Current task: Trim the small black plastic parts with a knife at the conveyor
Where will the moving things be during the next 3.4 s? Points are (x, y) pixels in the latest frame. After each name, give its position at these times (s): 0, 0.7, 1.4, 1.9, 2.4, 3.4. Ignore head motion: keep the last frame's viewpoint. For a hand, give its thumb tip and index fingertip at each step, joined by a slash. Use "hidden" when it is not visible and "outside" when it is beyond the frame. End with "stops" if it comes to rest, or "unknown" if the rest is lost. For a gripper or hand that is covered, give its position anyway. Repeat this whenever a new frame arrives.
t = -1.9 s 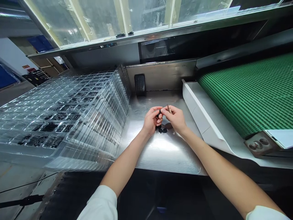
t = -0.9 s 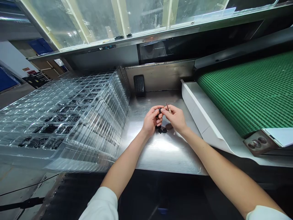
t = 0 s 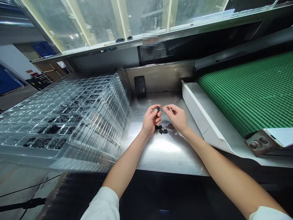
left hand: (160, 110)/(159, 107) (159, 109)/(159, 106) (159, 109)/(160, 107) (159, 109)/(160, 106) (162, 111)/(163, 110) (156, 175)/(156, 163)
right hand: (164, 109)/(163, 110) (162, 111)/(163, 116) stops

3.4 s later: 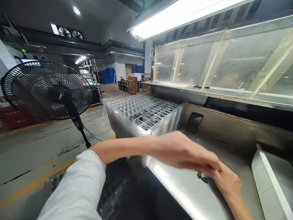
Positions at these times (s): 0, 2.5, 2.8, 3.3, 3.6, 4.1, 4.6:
left hand: (211, 174)/(209, 173) (150, 99)/(154, 99) (153, 98)/(156, 99) (211, 174)/(215, 172) (206, 181)/(203, 176) (206, 182)/(200, 179) (204, 180)/(198, 178)

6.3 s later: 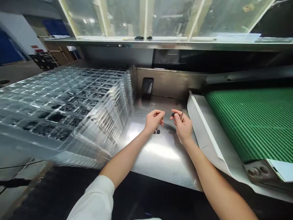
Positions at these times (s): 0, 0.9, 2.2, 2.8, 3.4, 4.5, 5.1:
thin craft knife: (181, 116) (174, 118) (174, 122) (175, 121) (174, 123) (175, 122) (171, 126)
small black plastic part: (174, 115) (167, 118) (164, 116) (165, 115) (165, 116) (167, 117) (156, 116)
left hand: (166, 112)/(165, 114) (167, 114)/(165, 118) (166, 112)/(166, 113) (166, 112)/(166, 113) (167, 113)/(167, 114) (169, 114)/(169, 116) (157, 112)/(156, 113)
right hand: (175, 113)/(172, 110) (168, 119)/(165, 113) (168, 117)/(167, 121) (169, 117)/(168, 122) (168, 118)/(168, 122) (169, 117)/(168, 122) (166, 122)/(163, 123)

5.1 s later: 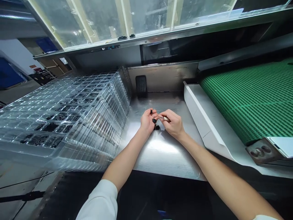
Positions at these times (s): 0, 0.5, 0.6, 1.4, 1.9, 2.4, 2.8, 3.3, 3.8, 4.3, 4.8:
thin craft knife: (166, 119) (160, 123) (162, 122) (166, 117) (171, 113) stops
small black plastic part: (154, 121) (153, 119) (154, 118) (157, 114) (161, 113) (163, 112) (164, 111) (160, 114) (162, 111) stops
left hand: (152, 108)/(152, 109) (148, 109)/(148, 110) (149, 109)/(149, 110) (153, 108)/(153, 109) (161, 109)/(160, 111) (164, 109)/(164, 110) (165, 110)/(166, 108) (162, 108)/(164, 108) (164, 108)/(166, 107) (163, 108)/(164, 108) (162, 108)/(163, 108)
right hand: (161, 116)/(159, 118) (155, 122)/(152, 118) (155, 120)/(154, 117) (160, 115)/(157, 115) (164, 110)/(163, 115) (165, 109)/(165, 114) (166, 108)/(165, 114) stops

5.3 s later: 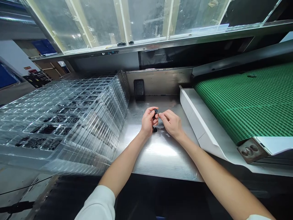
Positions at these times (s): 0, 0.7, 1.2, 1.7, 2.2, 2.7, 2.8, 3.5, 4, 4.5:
left hand: (156, 110)/(157, 109) (157, 110)/(158, 109) (158, 111)/(158, 109) (158, 110)/(159, 109) (157, 109)/(158, 109) (156, 109)/(157, 109) (156, 110)/(157, 109) (164, 112)/(159, 114) (166, 116)/(168, 115) (59, 81)/(73, 84)

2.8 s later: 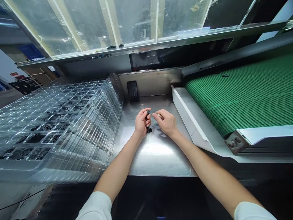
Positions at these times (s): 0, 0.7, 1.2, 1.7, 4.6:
thin craft knife: (160, 116) (162, 115) (162, 117) (161, 119) (168, 123)
left hand: (149, 110)/(150, 109) (156, 112)/(153, 114) (158, 116)/(160, 114) (42, 88)/(59, 90) (213, 71)/(213, 71)
right hand: (153, 114)/(154, 117) (157, 112)/(156, 115) (157, 116)/(156, 116) (156, 117)/(155, 117) (150, 124)/(149, 124)

